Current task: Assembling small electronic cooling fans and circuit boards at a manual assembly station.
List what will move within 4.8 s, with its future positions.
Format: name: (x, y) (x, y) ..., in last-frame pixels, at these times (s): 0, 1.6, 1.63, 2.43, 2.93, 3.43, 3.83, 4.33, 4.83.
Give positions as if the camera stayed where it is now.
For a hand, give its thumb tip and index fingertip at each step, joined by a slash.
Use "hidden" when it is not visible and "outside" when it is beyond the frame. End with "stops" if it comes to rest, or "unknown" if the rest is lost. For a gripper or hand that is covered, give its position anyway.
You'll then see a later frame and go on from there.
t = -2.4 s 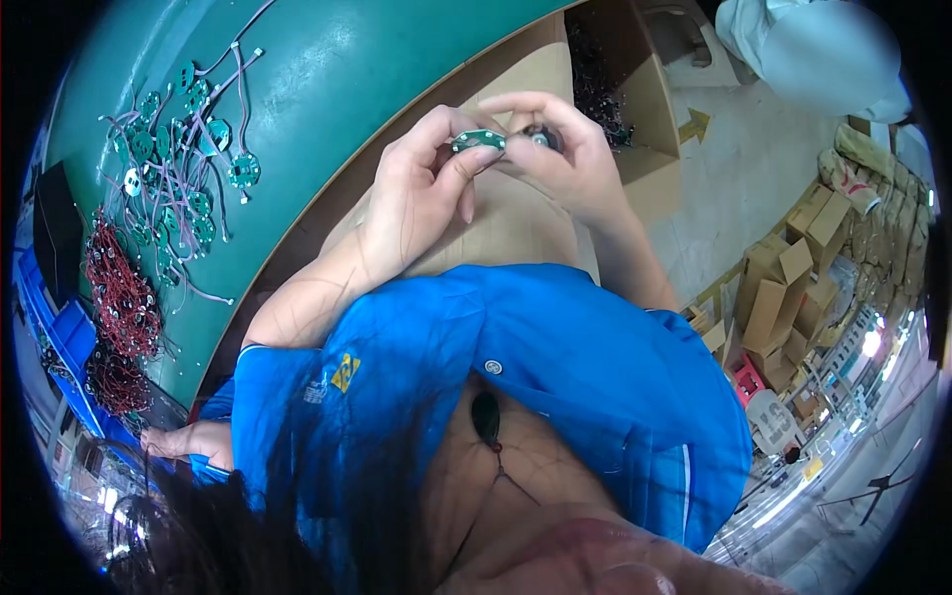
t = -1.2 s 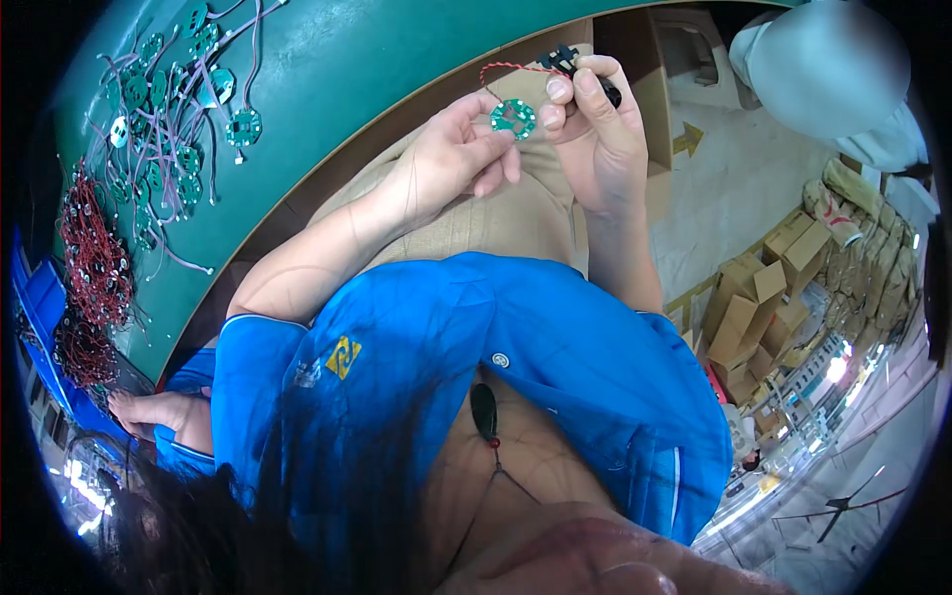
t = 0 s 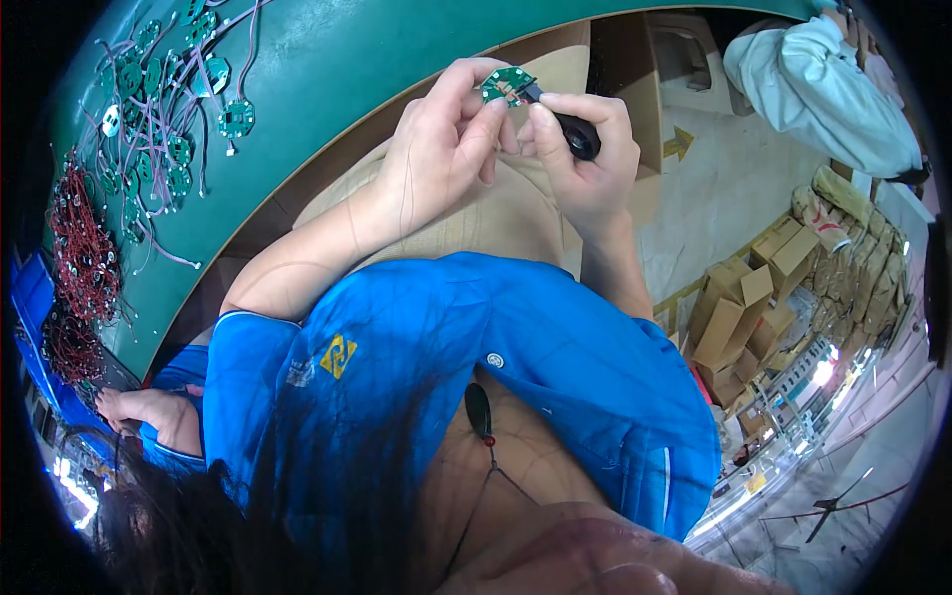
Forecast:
round green circuit board with ribbon cable: (507, 86) (495, 85) (496, 83) (504, 139) (484, 109) (501, 106) (499, 95) (511, 88) (516, 94)
black fan housing with red wire: (570, 129) (560, 98) (561, 97) (546, 153) (521, 103) (534, 90) (540, 86) (492, 35) (513, 41)
left hand: (499, 115)/(507, 69) (492, 116)/(508, 102) (491, 114)/(506, 100) (492, 139)/(484, 157) (477, 102)/(472, 122) (486, 104)/(486, 123) (485, 98)/(487, 112) (480, 92)/(492, 111) (477, 84)/(495, 92)
right hand: (537, 117)/(548, 105) (521, 82)/(538, 55) (523, 83)/(537, 54) (520, 144)/(510, 138) (571, 135)/(564, 128) (570, 116)/(564, 117) (557, 102)/(551, 101) (515, 107)/(525, 90) (516, 119)/(525, 114)

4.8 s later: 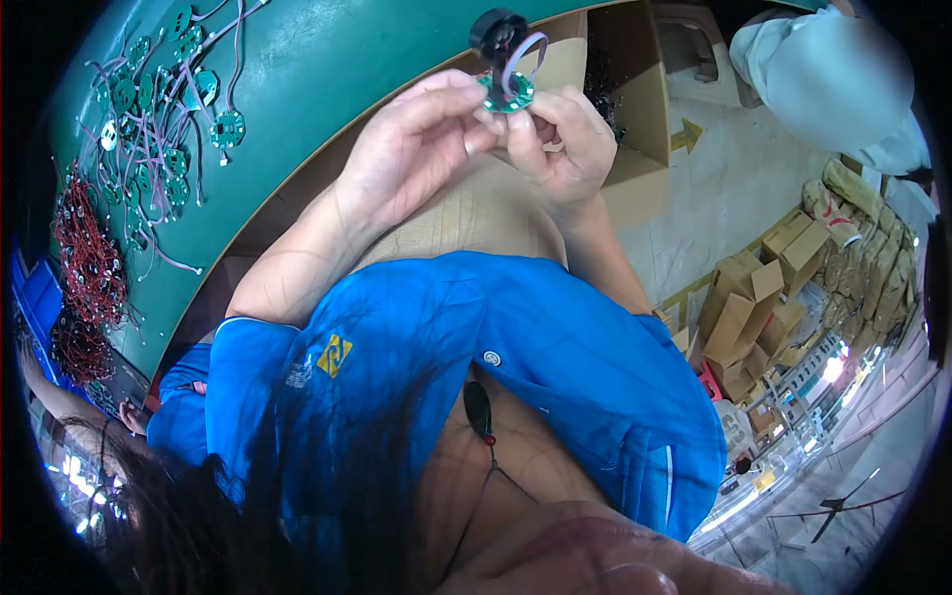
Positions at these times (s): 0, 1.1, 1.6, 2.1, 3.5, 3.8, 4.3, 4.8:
round green circuit board with ribbon cable: (506, 92) (679, 27) hidden hidden hidden hidden hidden hidden
black fan housing with red wire: (500, 37) (723, 46) hidden hidden hidden hidden hidden hidden
round green circuit board with ribbon cable: (228, 129) (228, 129) (228, 129) (227, 136) (104, 91) (203, 17) (229, 29) (198, 38)
left hand: (463, 84)/(481, 91) (652, 64)/(650, 39) (366, 47)/(358, 17) (243, 138)/(216, 125) (115, 87)/(115, 62) (214, 25)/(218, 1) (242, 34)/(250, 17) (217, 43)/(225, 26)
right hand: (507, 117)/(516, 112) (496, 136)/(488, 138) (504, 124)/(490, 121) (362, 104)/(341, 79) unknown

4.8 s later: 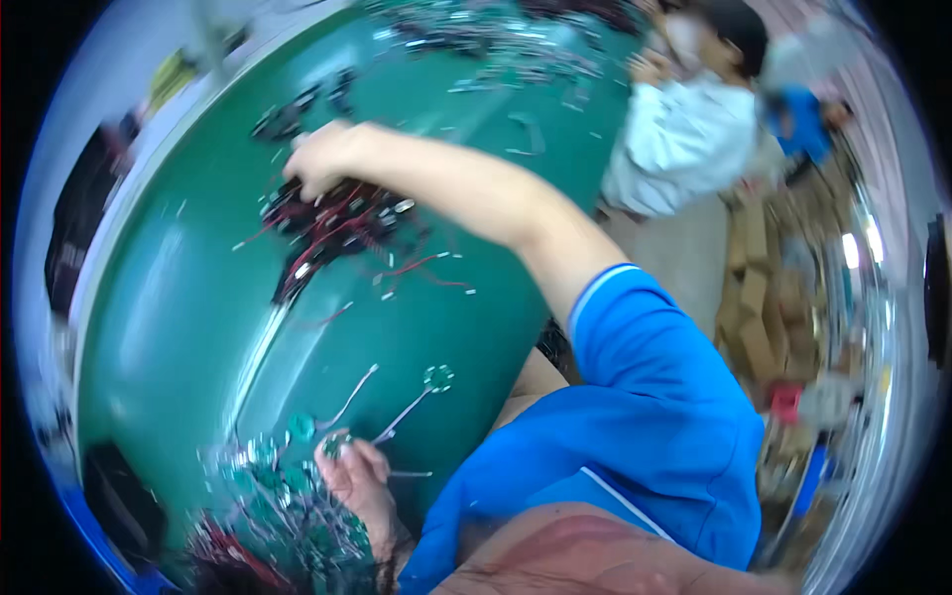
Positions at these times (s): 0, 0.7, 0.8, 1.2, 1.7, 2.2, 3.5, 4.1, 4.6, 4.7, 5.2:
round green circuit board with ribbon cable: (336, 443) (408, 448) (419, 448) (465, 448) (512, 431) (505, 429) (493, 413) (502, 416) stops
black fan housing with red wire: hidden hidden hidden hidden hidden (468, 337) (600, 381) (580, 405) (568, 397) (568, 396) (557, 428)
bunch of black fan housings with red wires: (336, 216) (361, 197) (369, 188) (396, 188) (456, 248) (456, 248) hidden hidden hidden hidden hidden
left hand: (348, 442)/(346, 429) (360, 427)/(367, 422) (365, 433)/(374, 426) (456, 445)/(461, 439) (510, 438)/(509, 427) (506, 435)/(506, 427) (494, 422)/(486, 406) (502, 426)/(494, 408) (499, 425)/(489, 403) (499, 425)/(491, 402) (501, 428)/(497, 407)
right hand: (314, 192)/(301, 179) (339, 302)/(326, 278) (349, 272)/(345, 255) (363, 206)/(367, 205) (475, 130)/(464, 130) (505, 273)/(505, 252) (566, 379)/(575, 368) (546, 403)/(552, 404) (546, 389)/(542, 393) (546, 387)/(543, 390) (530, 425)/(529, 426)

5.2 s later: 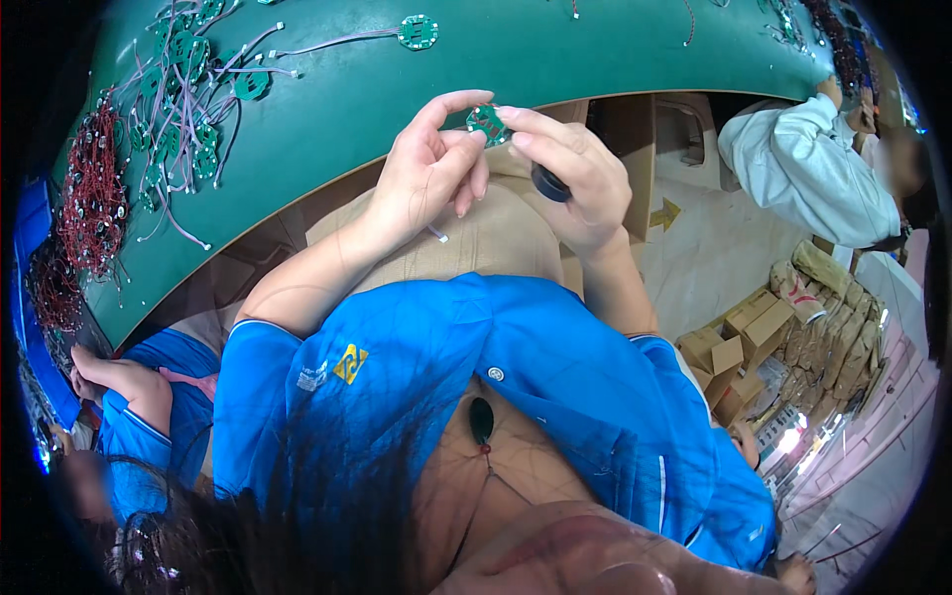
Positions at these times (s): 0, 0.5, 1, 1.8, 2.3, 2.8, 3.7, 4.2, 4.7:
round green circuit board with ribbon cable: (488, 125) (464, 99) (465, 100) (486, 106) (496, 102) (488, 98) (483, 107) stops
black fan housing with red wire: (549, 178) (558, 178) (605, 130) (545, 146) (569, 137) (572, 139) (551, 135) (550, 135) (537, 133)
left hand: (476, 136)/(492, 115) (454, 115)/(466, 93) (454, 117)/(464, 101) (474, 128)/(488, 101) (481, 126)/(484, 101) (483, 122)/(487, 83) (482, 128)/(487, 101) (487, 131)/(498, 104) (480, 136)/(492, 109)
right hand: (515, 156)/(519, 142) (528, 158)/(525, 147) (572, 111)/(583, 100) (516, 135)/(525, 121) (536, 120)/(550, 108) (541, 113)/(554, 109) (519, 111)/(529, 112) (517, 114)/(528, 115) (504, 113)/(519, 112)

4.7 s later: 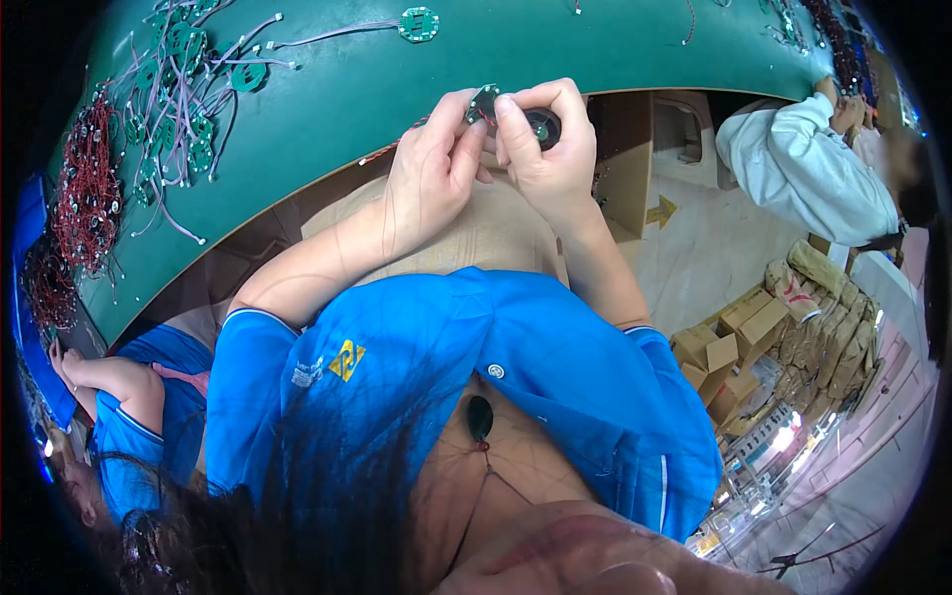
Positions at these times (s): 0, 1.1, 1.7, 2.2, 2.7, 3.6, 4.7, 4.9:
round green circuit board with ribbon cable: (482, 104) (502, 117) (482, 166) (470, 105) (471, 105) (483, 117) (424, 97) (391, 90)
black fan housing with red wire: (537, 126) (549, 140) (520, 169) (476, 73) (480, 77) (504, 90) (404, 48) (348, 56)
left hand: (479, 130)/(491, 102) (486, 128)/(482, 149) (480, 139)/(479, 166) (455, 93)/(458, 117) (450, 90)/(454, 111) (467, 103)/(473, 128) (404, 87)/(446, 81) (374, 78)/(416, 72)
right hand: (504, 106)/(518, 106) (509, 128)/(504, 114) (499, 146)/(488, 140) (534, 172)/(531, 168) (548, 147)/(544, 144) (527, 127)/(525, 110) (473, 137)/(483, 140) (453, 143)/(466, 144)

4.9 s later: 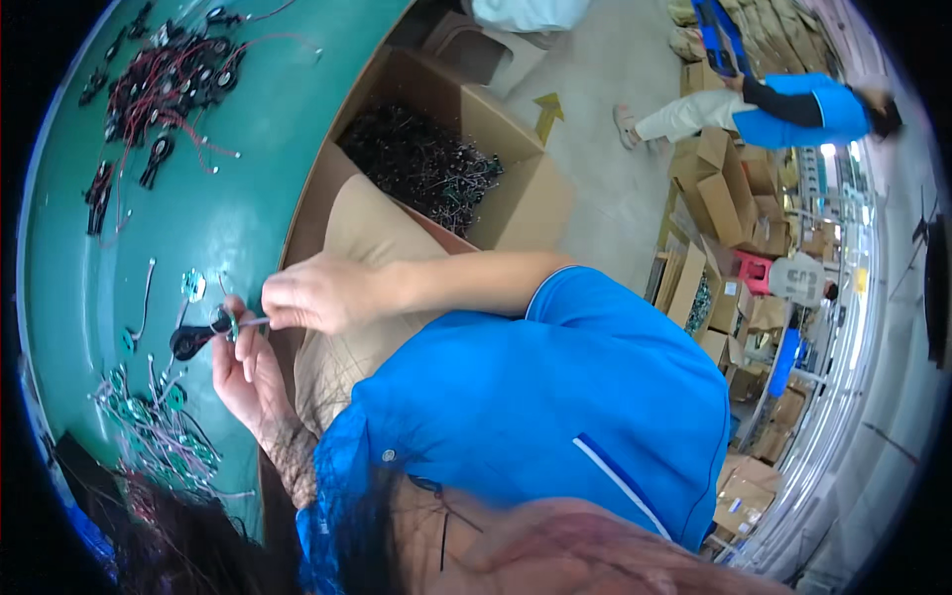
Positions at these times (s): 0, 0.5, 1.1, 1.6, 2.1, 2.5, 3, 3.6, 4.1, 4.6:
black fan housing with red wire: (193, 339) (181, 304) hidden hidden hidden hidden hidden hidden hidden hidden
round green circuit board with ribbon cable: (129, 341) (129, 341) (129, 341) (129, 341) (137, 346) (115, 343) (216, 339) (245, 319) (257, 313) (255, 255)
black fan housing with red wire: (158, 156) (158, 156) (158, 156) (158, 156) (158, 156) (158, 156) (164, 159) (164, 185) (163, 220) (216, 254)
left hand: (217, 331)/(231, 297) (206, 307)/(215, 300) (402, 178)/(389, 131) (190, 267)/(166, 251) (132, 322)/(122, 332) (118, 348)/(109, 340) (222, 342)/(215, 326) (248, 324)/(245, 309) (263, 314)/(260, 298) (263, 271)/(257, 256)
right hand: (278, 321)/(284, 312) (311, 312)/(315, 301) (320, 266)/(310, 244) (337, 270)/(335, 271) (333, 276)/(330, 276) (242, 228)/(235, 229) (161, 149)/(176, 135) (170, 184)/(173, 171) (172, 213)/(160, 205) (230, 251)/(210, 243)

